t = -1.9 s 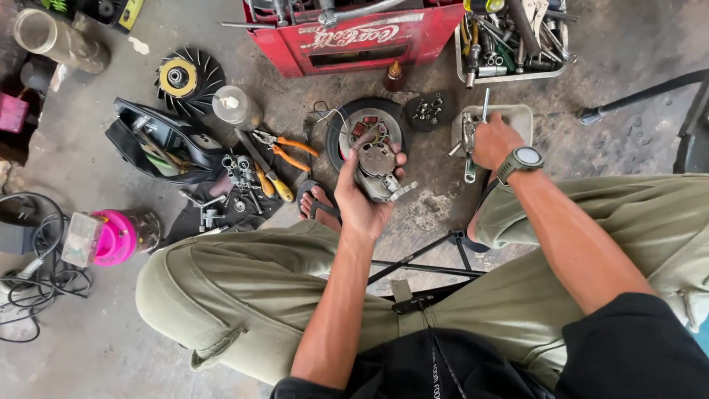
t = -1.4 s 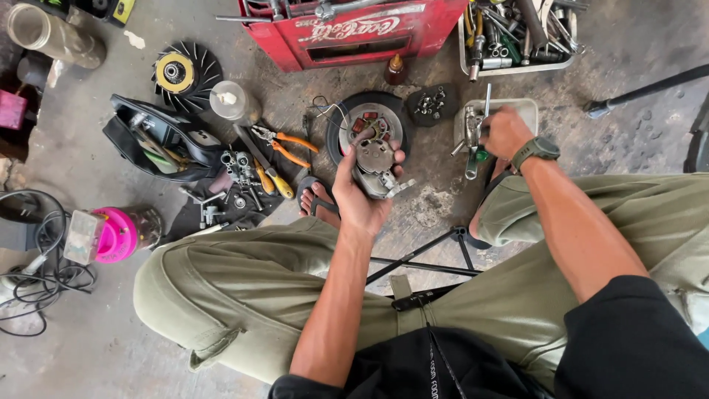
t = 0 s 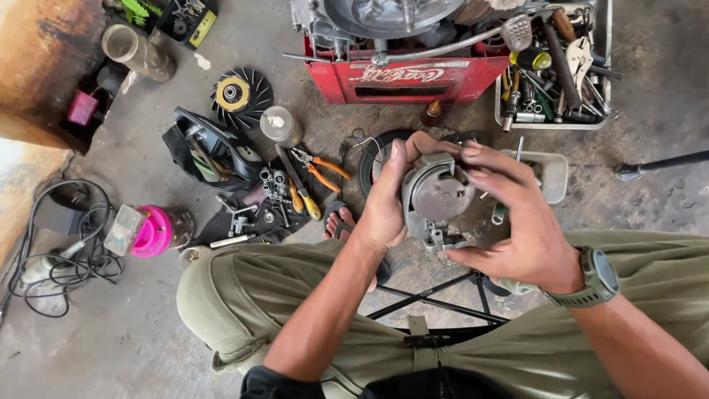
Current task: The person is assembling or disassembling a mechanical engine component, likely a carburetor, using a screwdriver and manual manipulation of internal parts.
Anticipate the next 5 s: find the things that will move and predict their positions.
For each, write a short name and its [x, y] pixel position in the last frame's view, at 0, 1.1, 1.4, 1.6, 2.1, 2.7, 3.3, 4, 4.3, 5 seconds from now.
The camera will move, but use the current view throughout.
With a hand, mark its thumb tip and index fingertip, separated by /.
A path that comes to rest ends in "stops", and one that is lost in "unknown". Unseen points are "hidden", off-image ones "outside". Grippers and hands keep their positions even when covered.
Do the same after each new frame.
gray metal engine housing with round plate: [436, 197] [422, 199] [427, 206] [432, 209] [431, 216] [428, 220] [430, 224] [430, 225] [433, 226] [423, 196]
left hand: [400, 142]/[449, 154] [381, 143]/[440, 157] [391, 149]/[454, 159] [387, 157]/[452, 165] [384, 160]/[439, 179] [386, 161]/[437, 190] [390, 162]/[440, 193] [391, 161]/[443, 193] [389, 165]/[444, 192] [379, 167]/[429, 174]
right hand: [445, 253]/[471, 171] [425, 250]/[435, 163] [425, 256]/[431, 163] [429, 264]/[436, 165] [446, 245]/[439, 172] [439, 243]/[436, 181] [433, 245]/[434, 186] [430, 249]/[432, 180] [433, 248]/[439, 187] [466, 192]/[447, 166]

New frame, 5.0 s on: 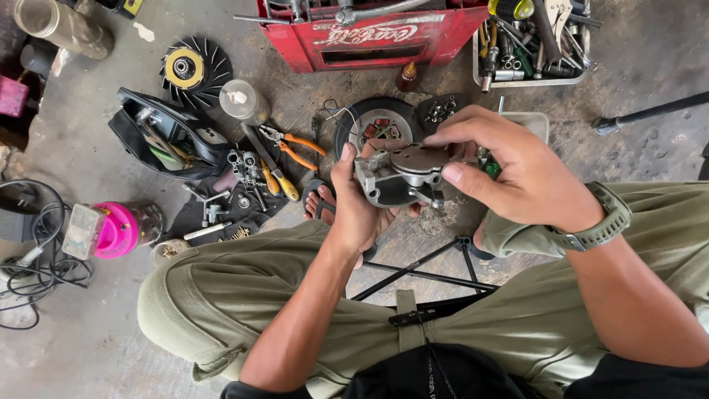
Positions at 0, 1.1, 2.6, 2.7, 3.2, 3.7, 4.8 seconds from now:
gray metal engine housing with round plate: [402, 174] [408, 190] [419, 193] [420, 193] [416, 196] [440, 149] [479, 147]
left hand: [352, 145]/[407, 147] [353, 151]/[418, 164] [373, 152]/[433, 170] [374, 153]/[442, 174] [367, 152]/[443, 172] [377, 154]/[400, 126] [391, 156]/[400, 119]
right hand: [449, 168]/[427, 140] [437, 219]/[446, 163] [444, 192]/[442, 164] [439, 200]/[451, 166] [430, 219]/[449, 176] [459, 170]/[472, 128] [484, 158]/[562, 108]

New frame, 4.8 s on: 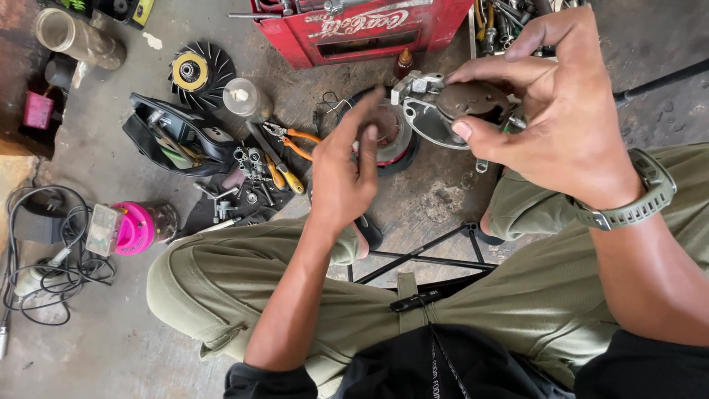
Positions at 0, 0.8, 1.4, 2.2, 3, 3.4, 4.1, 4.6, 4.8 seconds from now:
gray metal engine housing with round plate: [452, 109] [410, 129] [407, 124] [431, 119] [432, 131] [438, 147] [449, 170] [456, 185] [453, 184]
left hand: [372, 128]/[378, 91] [409, 125]/[398, 121] [392, 122]/[400, 135] [359, 116]/[381, 149] [442, 182]/[390, 104] [429, 189]/[391, 117] [439, 192]/[403, 153] [417, 216]/[408, 174] [420, 213]/[416, 169]
right hand: [459, 121]/[526, 59] [410, 140]/[449, 92] [412, 136]/[450, 90] [458, 116]/[504, 65] [469, 131]/[497, 82] [479, 162]/[502, 99] [500, 176]/[508, 118] [524, 196]/[517, 121] [518, 194]/[514, 121]

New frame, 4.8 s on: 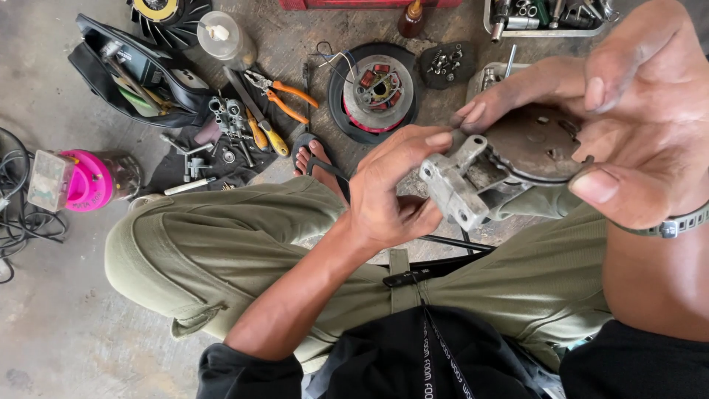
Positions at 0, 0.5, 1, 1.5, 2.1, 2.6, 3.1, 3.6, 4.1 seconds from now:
gray metal engine housing with round plate: [498, 162] [466, 129] [435, 80] [432, 71] [439, 85] [442, 88] [441, 89] stops
left hand: [448, 193]/[447, 140] [456, 164]/[411, 99] [446, 121]/[387, 60] [443, 116]/[387, 54] [453, 128]/[419, 59] [455, 135]/[407, 48] stops
right hand: [588, 182]/[606, 90] [532, 112]/[538, 76] [479, 54]/[486, 51] [468, 43]/[469, 54] [480, 77]/[486, 61] [488, 80]/[494, 62] [487, 76]/[498, 65] [490, 77]/[498, 68] [490, 94]/[498, 73]

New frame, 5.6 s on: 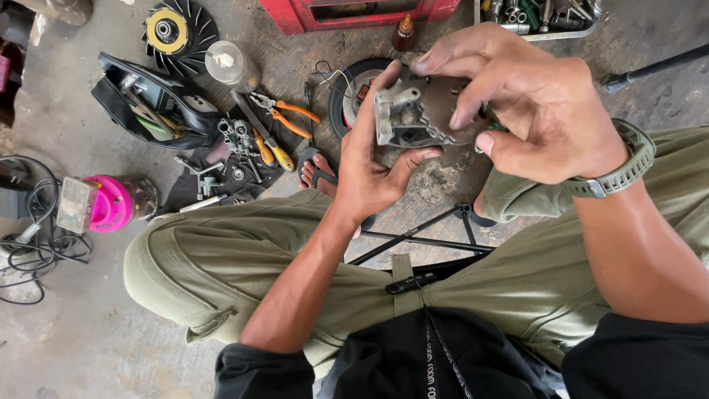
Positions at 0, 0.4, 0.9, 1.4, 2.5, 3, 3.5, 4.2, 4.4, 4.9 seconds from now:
gray metal engine housing with round plate: [427, 110] [429, 117] [435, 125] [433, 130] [428, 120] [421, 118] [415, 120] [413, 117] [415, 122] [412, 111]
left hand: [438, 150]/[390, 70] [435, 152]/[394, 73] [421, 173]/[394, 72] [425, 176]/[391, 72] [444, 182]/[399, 73] [434, 166]/[418, 112] [428, 171]/[423, 126] [425, 167]/[421, 124] [416, 165]/[413, 112] [415, 173]/[388, 57]
right hand: [484, 128]/[459, 122] [460, 152]/[458, 139] [477, 146]/[457, 138] [474, 159]/[453, 141] [489, 112]/[464, 103] [479, 106]/[460, 87] [471, 105]/[453, 86] [462, 108]/[445, 89] [452, 121]/[435, 100] [438, 143]/[436, 86]

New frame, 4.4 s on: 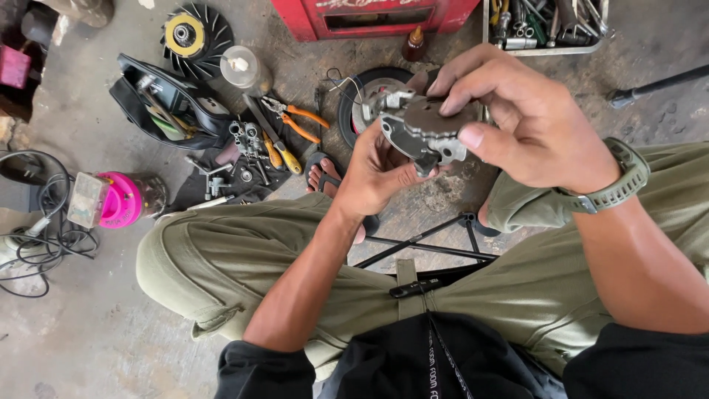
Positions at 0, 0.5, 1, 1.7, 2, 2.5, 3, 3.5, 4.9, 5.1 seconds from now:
gray metal engine housing with round plate: [428, 129] [425, 118] [420, 124] [419, 137] [414, 113] [358, 81] [370, 79] [372, 81] [403, 142] [405, 140]
left hand: [427, 171]/[425, 120] [427, 178]/[404, 66] [416, 142]/[399, 78] [400, 162]/[405, 100] [403, 138]/[384, 70] [359, 88]/[321, 77] [365, 74]/[368, 52] [370, 78]/[369, 59] [432, 176]/[415, 99] [425, 175]/[409, 99]
right hand: [465, 129]/[449, 108] [450, 149]/[450, 95] [425, 174]/[432, 80] [412, 190]/[445, 101] [409, 152]/[434, 76] [495, 29]/[497, 21] [454, 83]/[458, 77] [450, 82]/[455, 72] [419, 176]/[422, 167] [417, 166]/[418, 171]

